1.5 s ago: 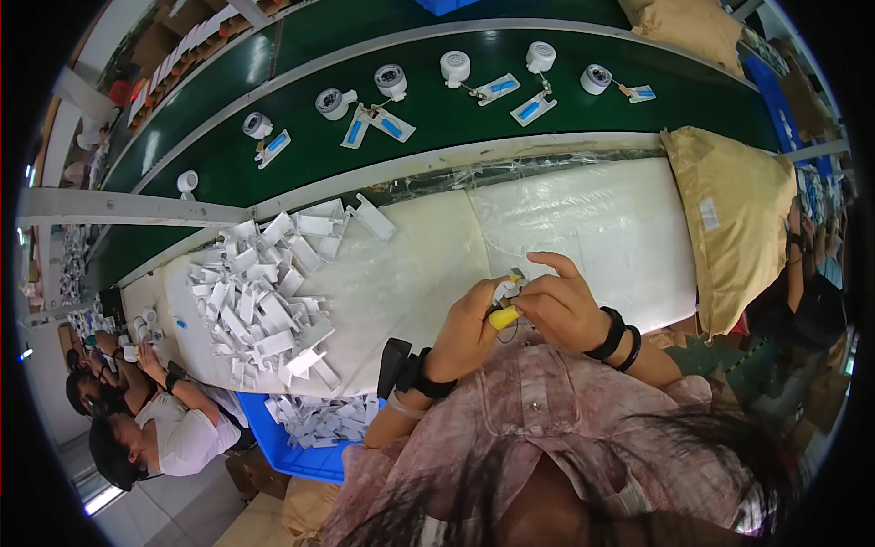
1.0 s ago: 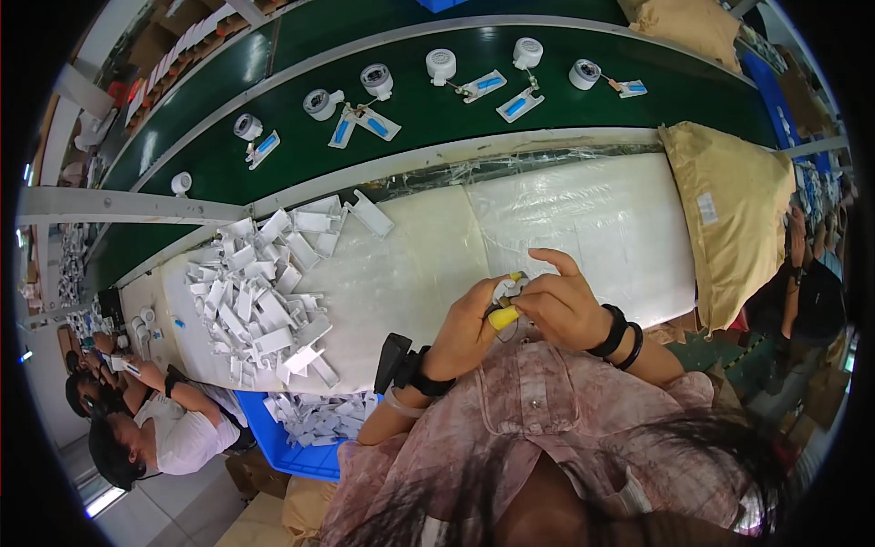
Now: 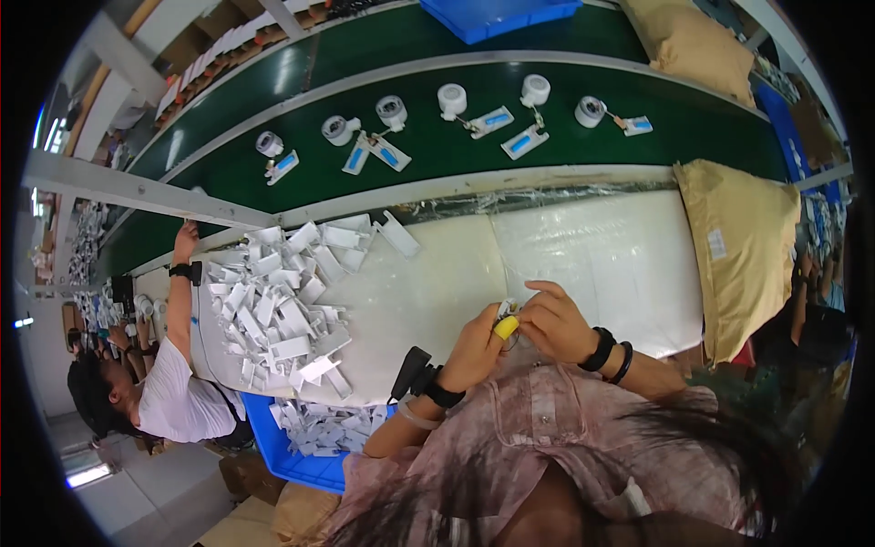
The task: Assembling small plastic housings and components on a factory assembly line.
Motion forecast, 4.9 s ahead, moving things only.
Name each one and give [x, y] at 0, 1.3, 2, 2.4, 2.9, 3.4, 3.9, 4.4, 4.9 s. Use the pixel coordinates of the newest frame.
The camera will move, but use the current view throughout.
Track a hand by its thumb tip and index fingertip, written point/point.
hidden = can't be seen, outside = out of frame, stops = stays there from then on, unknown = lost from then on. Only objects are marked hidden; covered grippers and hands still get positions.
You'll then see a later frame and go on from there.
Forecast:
white mini fan assembly with blue battery: [509, 319] [505, 273] stops
white mini fan assembly with blue battery: [272, 152] [275, 130] [478, 117] [588, 189] [594, 264] stops
white mini fan assembly with blue battery: [343, 134] [343, 134] [535, 103] [622, 192] [628, 250] stops
white mini fan assembly with blue battery: [391, 122] [391, 122] [571, 114] [641, 184] [652, 243] stops
white mini fan assembly with blue battery: [458, 111] [458, 111] [570, 87] [566, 106] [566, 106] [541, 106] [663, 253] [640, 350] [615, 386]
white mini fan assembly with blue battery: [533, 104] [533, 104] [579, 79] [594, 153] stops
white mini fan assembly with blue battery: [602, 116] [603, 112] [573, 103] [644, 173] [676, 243] stops
left hand: [508, 322]/[510, 308] [321, 129]/[314, 126] [519, 139]/[512, 117] [616, 233]/[618, 208] [584, 198]/[582, 189] [528, 143]/[525, 132] [595, 237]/[593, 224] [575, 288]/[580, 264] [551, 310]/[562, 298]
right hand: [521, 323]/[520, 319] [607, 120]/[619, 114] [559, 127]/[563, 126] [621, 209]/[623, 207] [656, 258]/[664, 252] [627, 252]/[630, 245] [594, 250]/[600, 230] [584, 310]/[573, 306] [587, 322]/[595, 316]

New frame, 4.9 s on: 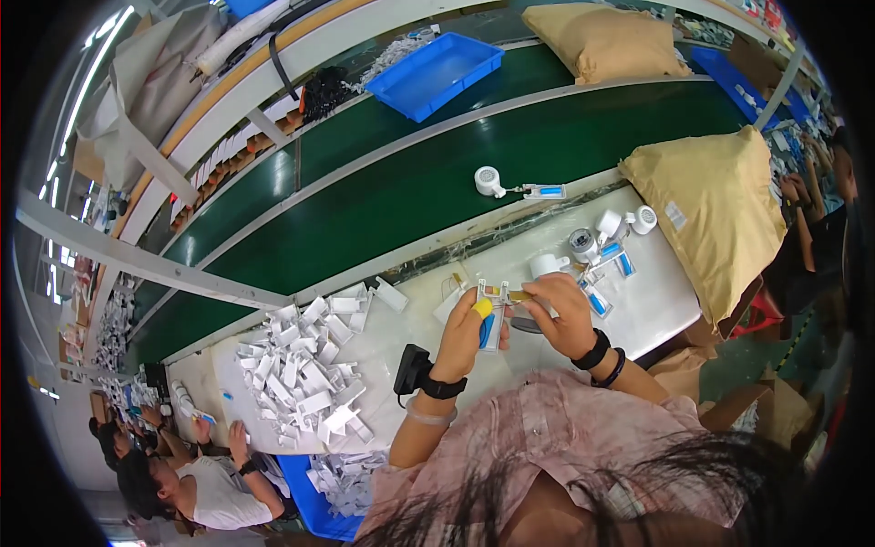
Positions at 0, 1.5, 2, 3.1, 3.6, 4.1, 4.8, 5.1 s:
white mini fan assembly with blue battery: [503, 309] [425, 332] [421, 327] [420, 306] [334, 206] [278, 223] stops
white mini fan assembly with blue battery: [500, 187] [500, 187] [500, 187] [500, 187] [441, 214] [438, 229] [463, 294] [459, 313]
left hand: [486, 305]/[497, 293] [490, 355]/[486, 320] [487, 351]/[482, 318] [476, 336]/[479, 318] [360, 241]/[363, 236] [443, 263]/[450, 260] [453, 295]/[464, 295] [444, 303]/[455, 285]
right hand: [526, 304]/[527, 292] [504, 338]/[501, 332] [498, 334]/[497, 328] [489, 331]/[485, 330] [488, 228]/[484, 202] [482, 262]/[484, 233] [480, 296]/[468, 285] [487, 327]/[476, 324]

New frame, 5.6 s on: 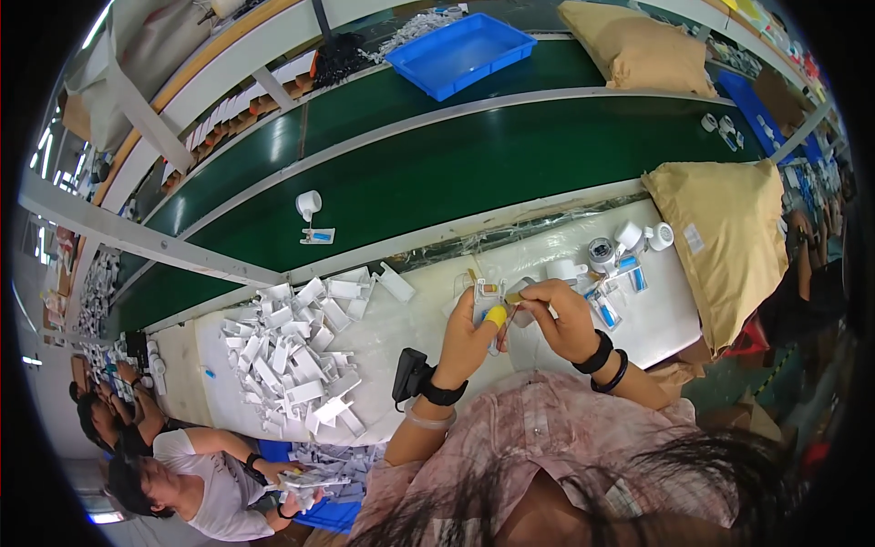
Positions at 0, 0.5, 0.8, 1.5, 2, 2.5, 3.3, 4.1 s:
white mini fan assembly with blue battery: [465, 294] [465, 294] [465, 294] [465, 294] [465, 294] [465, 294] [465, 294] [489, 313]
white mini fan assembly with blue battery: [502, 304] [511, 292] [513, 291] [510, 297] [503, 291] [501, 292] [446, 261] [342, 174]
left hand: [494, 315]/[499, 293] [499, 333]/[508, 301] [499, 334]/[511, 308] [510, 332]/[511, 306] [507, 329]/[507, 312] [512, 335]/[512, 315] [434, 274]/[443, 269] [473, 318]/[474, 295]
right hand: [527, 307]/[527, 297] [523, 323]/[523, 315] [523, 322]/[522, 315] [523, 326]/[523, 317] [518, 329]/[516, 319] [524, 338]/[519, 328] [506, 294]/[505, 281] [477, 290]/[485, 289]

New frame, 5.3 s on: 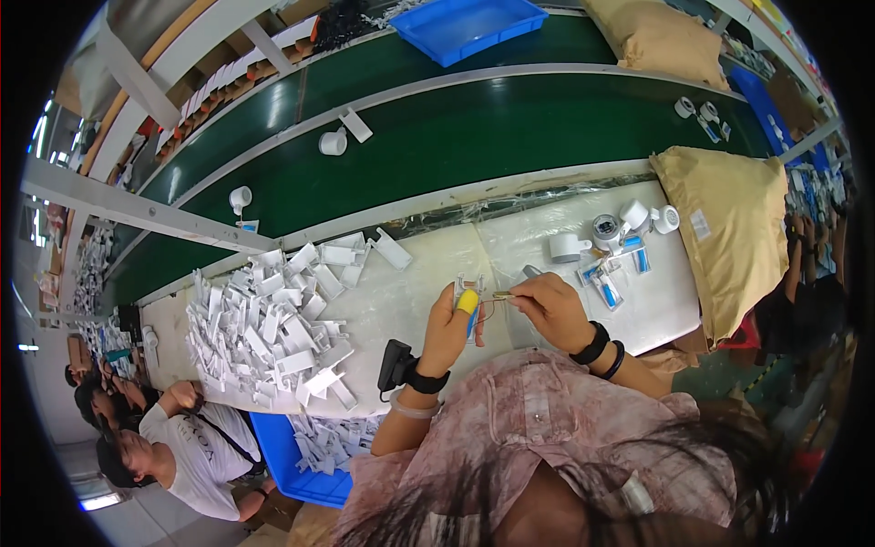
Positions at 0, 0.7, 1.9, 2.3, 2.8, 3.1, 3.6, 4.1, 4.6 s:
white mini fan assembly with blue battery: [481, 298] [509, 297] [519, 299] [520, 299] [520, 305] [522, 307] [510, 294] [427, 165] [440, 130]
left hand: [472, 299]/[476, 287] [505, 325]/[503, 294] [510, 323]/[513, 300] [509, 329]/[510, 304] [513, 338]/[516, 312] [516, 339]/[518, 318] [500, 321]/[507, 313] [369, 190]/[384, 193] [563, 267]/[562, 225]
right hand: [516, 303]/[516, 292] [522, 314]/[518, 307] [531, 320]/[525, 314] [525, 325]/[524, 315] [527, 331]/[526, 328] [528, 334]/[529, 332] [516, 327]/[513, 320] [756, 399]/[689, 441] [774, 367]/[701, 420]

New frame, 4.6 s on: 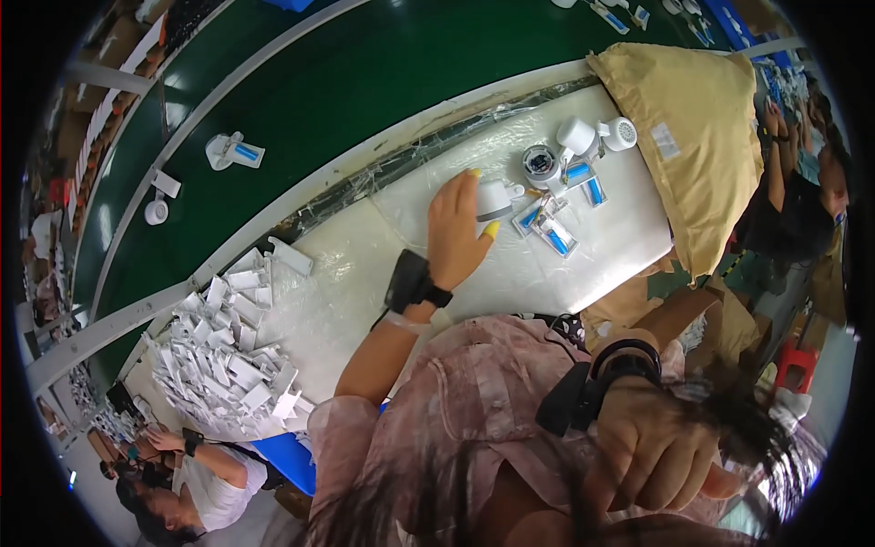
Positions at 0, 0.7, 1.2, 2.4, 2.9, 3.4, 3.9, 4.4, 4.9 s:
white mini fan assembly with blue battery: [503, 202] [503, 202] [503, 202] [436, 268] [439, 346] [407, 357] [407, 360] [415, 364] [407, 376]
white mini fan assembly with blue battery: [543, 168] [406, 265] [373, 257] stops
left hand: [490, 221]/[476, 173] [399, 282]/[368, 244] [474, 288]/[473, 260] [437, 266]/[442, 251] [384, 300]/[367, 269] [390, 296]/[407, 273] [425, 325]/[423, 285] [430, 332]/[429, 292] [430, 330]/[435, 298]
right hand: [747, 468]/[651, 503] [762, 457]/[689, 456] [763, 461]/[692, 461] [447, 231]/[440, 223] [443, 298]/[434, 292] [445, 300]/[442, 297] [455, 311]/[453, 311] stops

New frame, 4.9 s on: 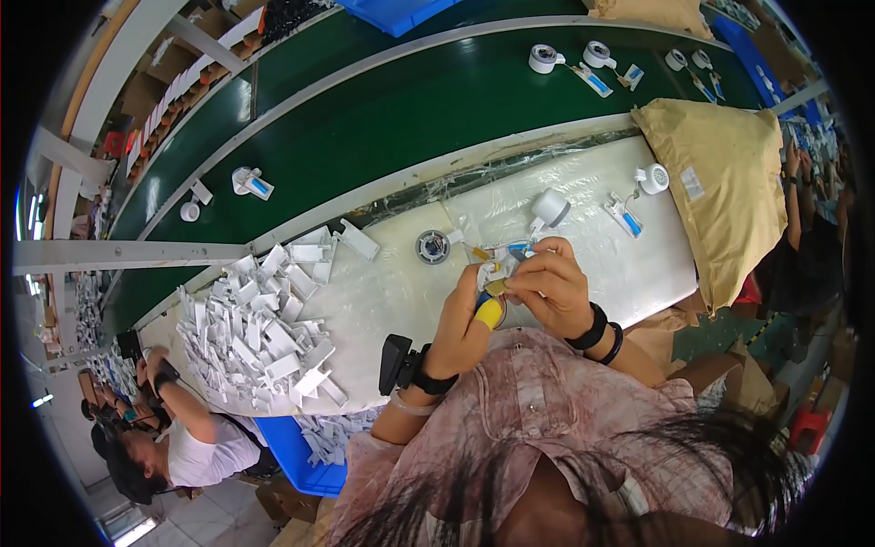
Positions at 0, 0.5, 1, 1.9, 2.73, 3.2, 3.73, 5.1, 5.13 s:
white mini fan assembly with blue battery: [492, 282] [496, 287] [479, 266] [354, 127] stops
white mini fan assembly with blue battery: [547, 215] [547, 215] [547, 215] [535, 233] [522, 290] [505, 283] stops
left hand: [491, 299]/[499, 272] [499, 296]/[500, 270] [474, 275]/[482, 258] [510, 285]/[509, 265] [510, 300]/[509, 280] [495, 285]/[498, 269] [497, 291]/[502, 257] [511, 295]/[510, 271] [510, 296]/[510, 271]
right hand: [512, 290]/[512, 284] [515, 294]/[517, 286] [508, 281]/[508, 273] [544, 240]/[532, 233] [541, 298]/[541, 295] [527, 286]/[534, 278] stops

